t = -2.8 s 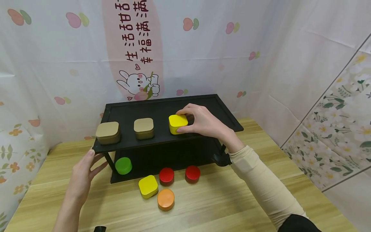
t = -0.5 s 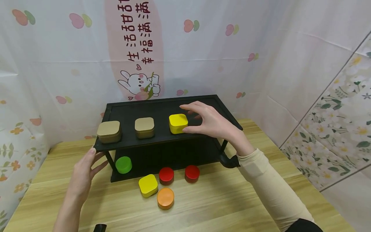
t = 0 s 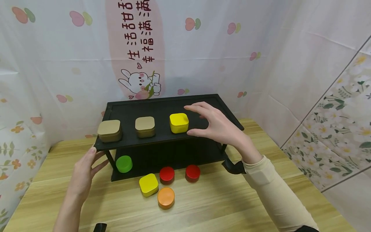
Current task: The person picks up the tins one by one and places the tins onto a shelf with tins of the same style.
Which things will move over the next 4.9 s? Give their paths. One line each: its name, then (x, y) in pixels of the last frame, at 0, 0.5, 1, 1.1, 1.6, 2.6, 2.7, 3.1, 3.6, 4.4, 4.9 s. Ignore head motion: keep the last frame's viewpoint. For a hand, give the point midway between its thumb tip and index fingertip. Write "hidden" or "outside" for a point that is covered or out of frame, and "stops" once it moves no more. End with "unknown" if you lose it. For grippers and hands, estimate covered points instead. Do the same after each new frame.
right hand: (188, 122) (191, 126) (190, 133) (189, 135) (182, 146) (166, 157) (164, 158) (159, 161) (153, 166) (149, 173) (147, 178)

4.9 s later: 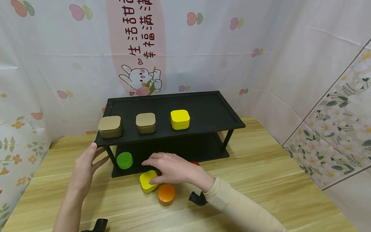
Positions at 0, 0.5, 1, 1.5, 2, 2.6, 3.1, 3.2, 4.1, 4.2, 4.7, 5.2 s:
yellow square tin: (149, 182) (149, 182) (149, 182) (149, 182) (149, 181) (149, 180) (151, 175) (152, 174) (165, 170) (166, 169) (179, 165) (190, 161)
right hand: (147, 175) (147, 179) (147, 180) (148, 182) (148, 183) (149, 181) (151, 176) (152, 176) (165, 171) (166, 171) (179, 165) (189, 163)

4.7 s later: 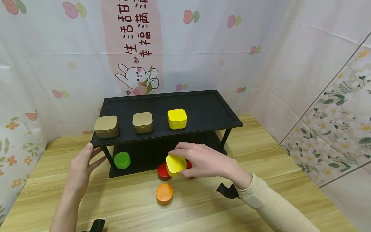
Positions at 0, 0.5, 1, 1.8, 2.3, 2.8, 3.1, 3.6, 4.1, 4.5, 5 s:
yellow square tin: (176, 165) (187, 161) (197, 156) (212, 142) (216, 131) (217, 119) (216, 116) (213, 114) (210, 114) stops
right hand: (177, 165) (187, 162) (198, 157) (213, 143) (217, 132) (219, 119) (217, 114) (214, 113) (211, 114) stops

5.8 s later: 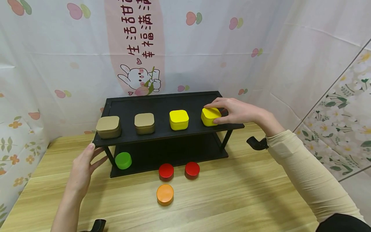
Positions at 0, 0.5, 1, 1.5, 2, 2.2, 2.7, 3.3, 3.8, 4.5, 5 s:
right hand: (211, 116) (212, 114) (215, 112) (221, 112) (223, 118) (223, 121) (221, 130) (213, 139) (205, 146) (194, 153) (183, 159)

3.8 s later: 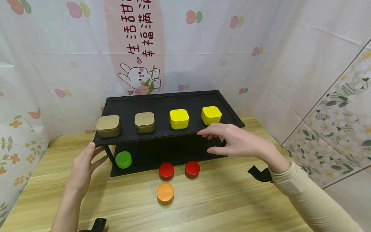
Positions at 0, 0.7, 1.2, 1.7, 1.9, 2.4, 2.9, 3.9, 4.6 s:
right hand: (205, 145) (194, 153) (184, 158) (176, 162) (174, 163) (169, 163) (167, 164) (164, 165) (164, 169)

